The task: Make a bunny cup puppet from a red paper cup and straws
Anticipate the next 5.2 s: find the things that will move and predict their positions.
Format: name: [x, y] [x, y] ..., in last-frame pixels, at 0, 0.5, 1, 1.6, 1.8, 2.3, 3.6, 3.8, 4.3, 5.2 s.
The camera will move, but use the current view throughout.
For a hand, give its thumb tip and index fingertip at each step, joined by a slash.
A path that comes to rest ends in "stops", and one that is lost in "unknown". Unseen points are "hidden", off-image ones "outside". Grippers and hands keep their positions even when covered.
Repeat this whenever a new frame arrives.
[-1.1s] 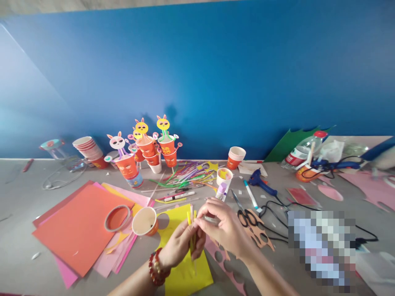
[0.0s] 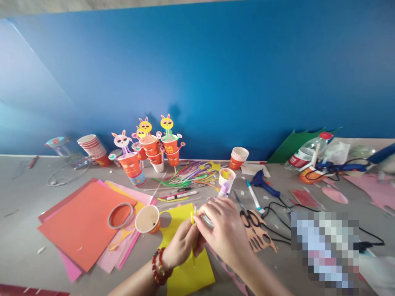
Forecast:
bundle of yellow and white straws: [194, 234] [194, 234] [195, 227] [196, 229] [197, 228] [200, 228] [201, 229] [202, 229] [202, 231] [203, 227]
small roll of clear tape: [207, 220] [208, 221] [210, 221] [207, 219] [206, 218] [213, 229] [217, 226] stops
left hand: [200, 220]/[202, 239] [200, 221]/[201, 245] [203, 227]/[202, 246] [203, 228]/[201, 251] [203, 227]/[199, 253] [205, 231]/[204, 255] [207, 233]/[204, 258] [207, 234]/[205, 259] [209, 234]/[204, 260] [208, 229]/[207, 238]
right hand: [200, 213]/[202, 219] [200, 214]/[203, 219] [199, 218]/[204, 220] [203, 222]/[197, 228] [200, 226]/[197, 227] [204, 234]/[196, 219] [204, 226]/[206, 226] [201, 228]/[205, 231] [202, 228]/[206, 230] [204, 224]/[208, 226]

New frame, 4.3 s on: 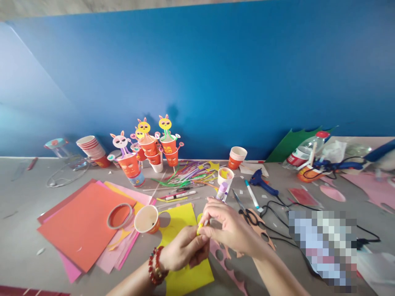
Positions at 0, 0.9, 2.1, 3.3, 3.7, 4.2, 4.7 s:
bundle of yellow and white straws: [200, 230] [201, 226] [199, 232] [197, 231] [197, 228] [194, 219] [193, 221]
small roll of clear tape: [214, 224] [214, 222] [211, 225] [210, 221] [210, 218] [212, 216] [210, 213]
left hand: [207, 232]/[203, 258] [206, 227]/[205, 237] [202, 234]/[206, 245] [203, 233]/[204, 244] [199, 229]/[202, 243] [195, 219]/[195, 233] [195, 219]/[197, 229]
right hand: [201, 227]/[204, 228] [203, 223]/[206, 225] [213, 243]/[202, 216] [212, 233]/[200, 210] [209, 230]/[203, 206] [212, 227]/[204, 204] [209, 224]/[202, 201]

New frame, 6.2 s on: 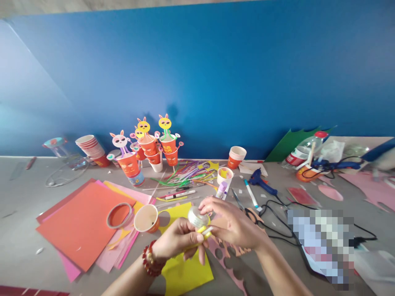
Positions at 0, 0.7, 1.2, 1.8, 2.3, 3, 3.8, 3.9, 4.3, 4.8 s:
bundle of yellow and white straws: [199, 234] [198, 233] [190, 243] [189, 244] [188, 249] [189, 251] [196, 244] [199, 243] [206, 245] [216, 240]
left hand: [202, 236]/[208, 249] [204, 231]/[208, 244] [204, 231]/[209, 246] [204, 231]/[209, 247] [202, 232]/[207, 239] [203, 231]/[211, 234] [198, 226]/[201, 210] [193, 220]/[197, 202] [194, 220]/[195, 204] [198, 229]/[199, 212]
right hand: [207, 229]/[203, 216] [208, 223]/[205, 217] [209, 225]/[204, 218] [210, 225]/[203, 219] [205, 225]/[206, 218] [207, 223]/[207, 224] [205, 219]/[209, 223] [205, 221]/[211, 224] [203, 218]/[207, 223] [202, 219]/[207, 226]

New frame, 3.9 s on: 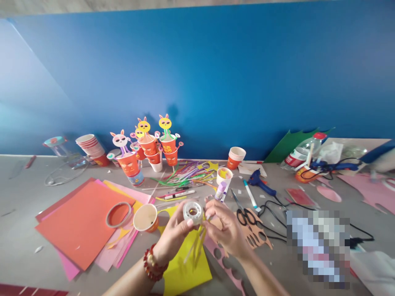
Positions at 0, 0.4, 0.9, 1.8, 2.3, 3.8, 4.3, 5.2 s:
bundle of yellow and white straws: [198, 243] [205, 244] [214, 240] [216, 235] [218, 240] [218, 233] [214, 227] [214, 223]
small roll of clear tape: [193, 212] [191, 214] [192, 222] [191, 223] [188, 221] [186, 232] [189, 235] [190, 235]
left hand: [192, 219]/[196, 202] [193, 220]/[194, 204] [197, 228]/[198, 211] [198, 224]/[198, 220] [197, 221]/[198, 214] [192, 236]/[204, 219] [193, 241]/[208, 219] [195, 241]/[208, 219]
right hand: [204, 220]/[210, 223] [202, 218]/[206, 222] [201, 218]/[206, 225] [200, 221]/[205, 223] [203, 217]/[204, 219] [209, 211]/[209, 210] [208, 212]/[208, 211] [210, 218]/[204, 213]

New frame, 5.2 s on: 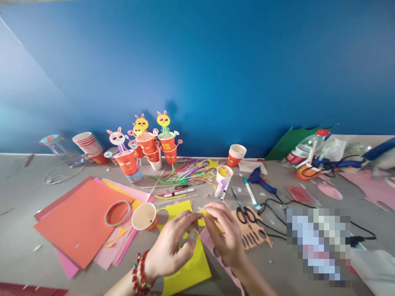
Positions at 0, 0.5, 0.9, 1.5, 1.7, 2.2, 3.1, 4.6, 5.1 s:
bundle of yellow and white straws: [214, 222] [214, 222] [213, 222] [202, 213] [201, 212] [199, 212] [203, 217] [218, 250] [216, 244]
black-handled scissors: [242, 208] [242, 208] [242, 208] [242, 208] [242, 208] [242, 208] [242, 208] [245, 207] [250, 255]
left hand: [193, 241]/[207, 219] [192, 239]/[205, 219] [192, 239]/[205, 218] [193, 238]/[202, 216] [193, 237]/[203, 216] [190, 236]/[200, 216] [193, 228]/[199, 223] [193, 219]/[190, 220] [192, 213]/[188, 217]
right hand: [209, 217]/[204, 213] [210, 218]/[204, 212] [209, 215]/[205, 214] [208, 220]/[199, 210] [208, 223]/[198, 210] [208, 223]/[197, 211] [202, 220]/[202, 218] [248, 212]/[251, 217] [247, 260]/[252, 254]

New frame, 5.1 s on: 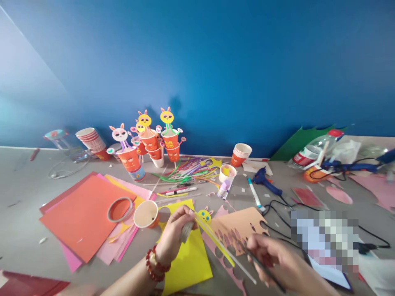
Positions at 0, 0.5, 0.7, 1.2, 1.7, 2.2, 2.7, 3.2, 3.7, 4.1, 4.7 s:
bundle of yellow and white straws: [219, 246] [213, 230] [210, 231] [214, 227] [215, 234] [216, 238] [216, 239] [219, 236] [224, 255] [225, 256] [229, 252]
small roll of clear tape: [185, 232] [184, 227] [183, 227] [182, 226] [182, 229] [182, 232] [181, 233] [180, 233] [185, 242] [185, 242] [185, 237]
black-handled scissors: [254, 260] [226, 262] [215, 263] [213, 266] [212, 259] [210, 258] [211, 258] [298, 284] [208, 215] [208, 218] [216, 213]
left hand: [195, 213]/[191, 216] [189, 206]/[187, 211] [188, 208]/[187, 212] [185, 207]/[184, 208] [186, 210]/[186, 212] [189, 212]/[188, 219] [188, 211]/[187, 222] [189, 213]/[188, 224] [199, 220]/[196, 231] [199, 220]/[198, 235] [194, 217]/[194, 231]

